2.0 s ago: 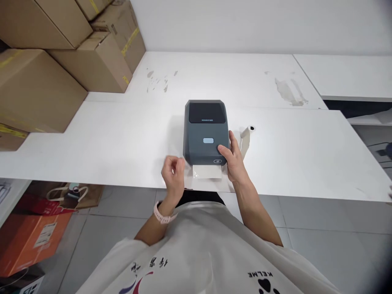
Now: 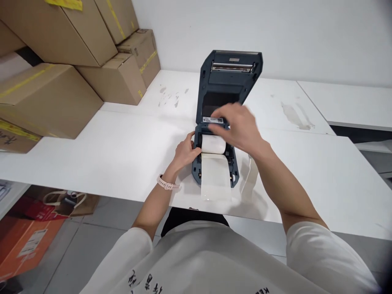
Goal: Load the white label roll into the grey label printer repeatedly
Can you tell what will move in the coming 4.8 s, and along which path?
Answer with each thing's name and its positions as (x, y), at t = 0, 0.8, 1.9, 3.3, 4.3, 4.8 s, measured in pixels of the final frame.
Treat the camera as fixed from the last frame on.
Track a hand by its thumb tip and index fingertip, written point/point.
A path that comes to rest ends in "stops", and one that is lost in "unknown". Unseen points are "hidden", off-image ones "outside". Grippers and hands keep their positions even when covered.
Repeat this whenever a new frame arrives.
grey label printer: (216, 137) (215, 137) (216, 136) (215, 139) (216, 157) (217, 154)
large white label roll: (213, 145) (252, 125) (246, 132) stops
right hand: (210, 126)/(208, 111) (249, 132)/(248, 113) (213, 149)/(205, 144) (292, 40)/(249, 50) (234, 166)/(225, 154) (224, 170)/(217, 161)

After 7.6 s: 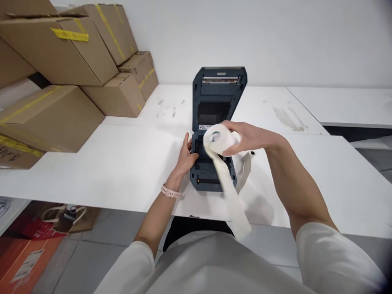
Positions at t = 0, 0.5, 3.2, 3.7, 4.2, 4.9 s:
grey label printer: (213, 145) (213, 144) (214, 158) (214, 157) (213, 158) (215, 161)
large white label roll: (218, 140) (209, 151) hidden hidden hidden hidden
right hand: (223, 153)/(217, 135) (208, 160)/(203, 146) (229, 174)/(231, 159) (228, 174)/(231, 161) (229, 174)/(230, 162) (206, 185)/(207, 176)

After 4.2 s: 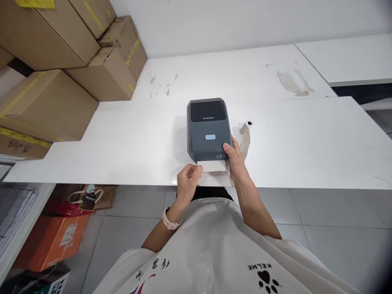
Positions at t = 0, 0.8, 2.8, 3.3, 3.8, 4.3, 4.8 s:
grey label printer: (209, 130) (208, 130) (210, 129) (209, 129) (210, 125) (208, 116) (210, 116)
left hand: (200, 163)/(200, 171) (171, 109)/(184, 127) unknown
right hand: (224, 142)/(226, 133) (201, 153)/(203, 145) (236, 148)/(234, 131) (232, 149)/(236, 131) (239, 138)/(241, 114) (216, 49)/outside (202, 134)/(191, 107)

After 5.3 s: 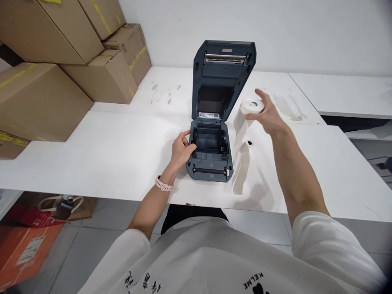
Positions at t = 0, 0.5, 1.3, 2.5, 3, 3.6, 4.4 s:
grey label printer: (210, 134) (211, 134) (210, 132) (211, 135) (213, 147) (214, 148) (217, 148)
large white label roll: (250, 112) (242, 121) stops
small white label roll: (248, 145) (249, 145) (205, 146) (209, 147) hidden hidden hidden
left hand: (194, 146)/(192, 132) (194, 147)/(191, 131) (195, 147)/(189, 130) (186, 131)/(192, 129) (202, 152)/(190, 135) (200, 178)/(199, 195) (174, 139)/(182, 160)
right hand: (242, 117)/(254, 90) (249, 149)/(248, 136) (210, 153)/(202, 148) (227, 63)/(230, 43) (229, 164)/(219, 150) (229, 163)/(220, 156) (232, 175)/(237, 141)

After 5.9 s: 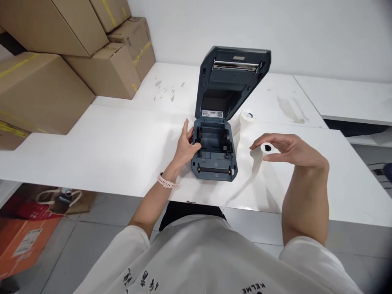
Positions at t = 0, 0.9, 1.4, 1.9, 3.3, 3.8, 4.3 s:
grey label printer: (214, 132) (214, 133) (216, 130) (213, 131) (217, 147) (220, 152) (218, 156)
large white label roll: (246, 120) (224, 132) (212, 138) (212, 139) hidden hidden hidden
small white label roll: (265, 149) (254, 151) stops
left hand: (203, 144)/(186, 118) (201, 144)/(187, 120) (201, 144)/(187, 119) (203, 143)/(192, 120) (190, 127)/(189, 118) (217, 159)/(197, 135) (217, 187)/(210, 200)

